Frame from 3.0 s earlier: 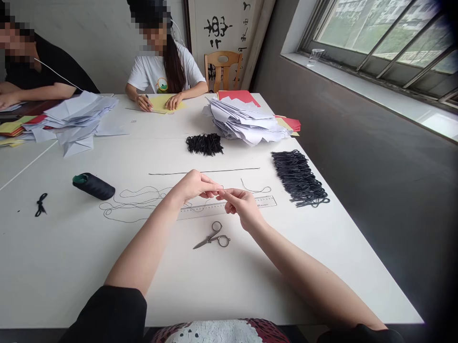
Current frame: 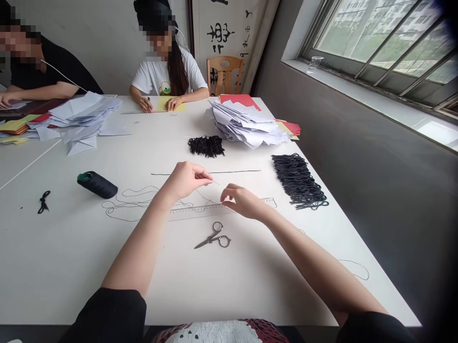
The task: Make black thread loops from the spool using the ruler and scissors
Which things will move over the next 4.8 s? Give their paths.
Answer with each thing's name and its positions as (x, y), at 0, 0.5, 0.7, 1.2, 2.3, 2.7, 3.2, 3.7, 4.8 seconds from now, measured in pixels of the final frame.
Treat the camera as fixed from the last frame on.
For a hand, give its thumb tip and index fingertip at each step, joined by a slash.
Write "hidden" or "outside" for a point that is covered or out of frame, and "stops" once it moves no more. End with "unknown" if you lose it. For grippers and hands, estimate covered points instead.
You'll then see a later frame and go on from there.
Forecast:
long black thread from spool: (140, 202) (140, 202) (139, 200) (141, 200) (146, 196) stops
left hand: (213, 182)/(213, 182) (208, 178)/(209, 179) (208, 173)/(207, 173) (221, 177)/(216, 170) (231, 178)/(230, 183) (223, 166)/(225, 170) (230, 174)/(230, 181) (229, 177)/(227, 186) (228, 179)/(228, 187)
right hand: (224, 203)/(221, 204) (210, 202)/(208, 203) (212, 198)/(211, 200) (210, 199)/(210, 202) (233, 173)/(232, 175) (230, 180)/(228, 182) (229, 168)/(225, 171) (228, 169)/(224, 175) (226, 171)/(226, 177)

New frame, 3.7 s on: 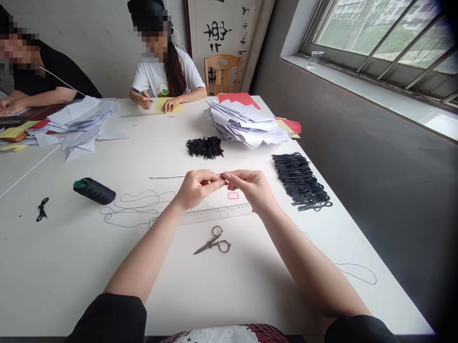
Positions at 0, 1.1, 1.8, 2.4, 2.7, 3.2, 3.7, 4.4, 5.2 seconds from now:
left hand: (225, 182)/(223, 191) (225, 184)/(225, 192) (225, 173)/(224, 180) (223, 173)/(223, 180) (224, 174)/(223, 181) (224, 174)/(224, 180) (225, 174)/(224, 180) (227, 175)/(222, 181) (222, 194)/(218, 197)
right hand: (224, 174)/(220, 180) (222, 176)/(222, 181) (226, 171)/(224, 178) (226, 172)/(222, 176) (227, 171)/(224, 177) (226, 170)/(224, 177) (225, 173)/(221, 172) (235, 167)/(236, 173) (354, 134)/(356, 140)

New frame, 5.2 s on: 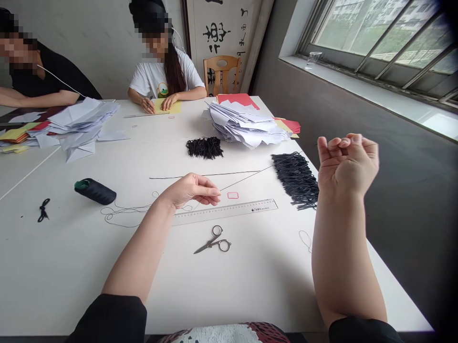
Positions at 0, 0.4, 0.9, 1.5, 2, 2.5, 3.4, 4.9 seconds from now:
small metal scissors: (213, 241) (213, 241) (213, 241) (213, 241) (213, 241) (213, 241) (212, 243) (226, 224)
left hand: (221, 193)/(218, 196) (219, 190)/(216, 193) (221, 190)/(220, 193) (215, 221)/(218, 211) (236, 198)/(232, 201) (228, 199)/(224, 203) (219, 195)/(216, 199) (222, 198)/(220, 203)
right hand: (351, 133)/(353, 139) (276, 170)/(274, 176) (220, 192)/(215, 190) (243, 181)/(239, 186) (242, 184)/(237, 189) (256, 173)/(250, 177) (225, 240)/(223, 244) (213, 235)/(238, 236)

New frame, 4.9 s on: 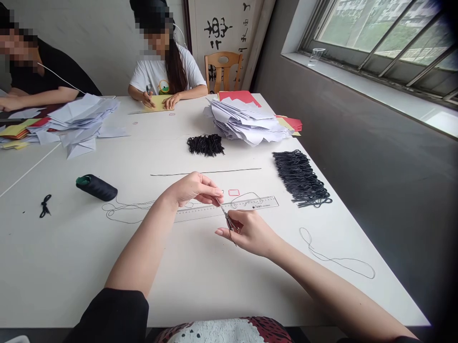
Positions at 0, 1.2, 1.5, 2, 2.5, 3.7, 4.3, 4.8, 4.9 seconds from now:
small metal scissors: (228, 219) (229, 232) (223, 244) stops
left hand: (224, 194)/(222, 199) (225, 194)/(222, 198) (224, 198)/(223, 201) (220, 205)/(220, 208) (223, 198)/(221, 203) (225, 172)/(223, 175) (234, 169)/(235, 170) (238, 172)/(235, 172) (237, 170)/(235, 175)
right hand: (215, 231)/(240, 232) (234, 242)/(231, 239) (236, 249)/(228, 244) (223, 204)/(220, 198) (224, 201)/(223, 206) (233, 173)/(235, 179) (236, 173)/(237, 177) (245, 168)/(245, 175) (244, 169)/(243, 175)

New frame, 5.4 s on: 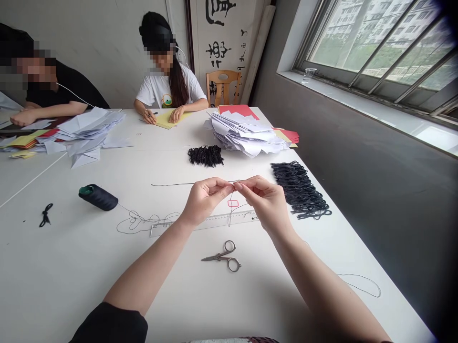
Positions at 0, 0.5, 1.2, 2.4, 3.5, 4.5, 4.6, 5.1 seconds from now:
left hand: (235, 187)/(236, 189) (234, 187)/(234, 193) (233, 186)/(235, 196) (233, 187)/(230, 199) (234, 188)/(232, 199) (237, 188)/(229, 202) (237, 189)/(232, 200) (226, 183)/(219, 191)
right hand: (234, 186)/(235, 188) (235, 185)/(237, 191) (234, 186)/(234, 190) (233, 187)/(231, 185) (237, 184)/(234, 190) (233, 188)/(232, 189) (234, 188)/(235, 191) (272, 163)/(276, 170)

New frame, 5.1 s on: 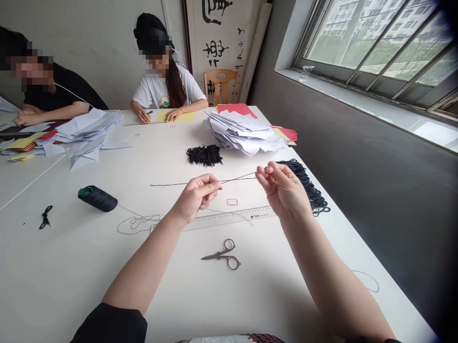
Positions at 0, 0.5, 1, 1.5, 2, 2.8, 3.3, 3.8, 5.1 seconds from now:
small metal scissors: (222, 254) (222, 254) (222, 254) (222, 254) (222, 254) (222, 254) (222, 254) (221, 254) (229, 236)
left hand: (223, 182)/(217, 190) (219, 180)/(213, 188) (228, 189)/(221, 197) (237, 204)/(231, 208) (227, 226)/(228, 214) (230, 208)/(226, 212) (227, 204)/(223, 208) (225, 202)/(221, 206) (225, 205)/(222, 210)
right hand: (269, 161)/(273, 168) (266, 180)/(264, 184) (224, 197)/(225, 197) (254, 173)/(256, 178) (265, 172)/(266, 176) (274, 170)/(273, 174) (258, 183)/(257, 177) (239, 255)/(229, 257) (226, 242)/(229, 246)

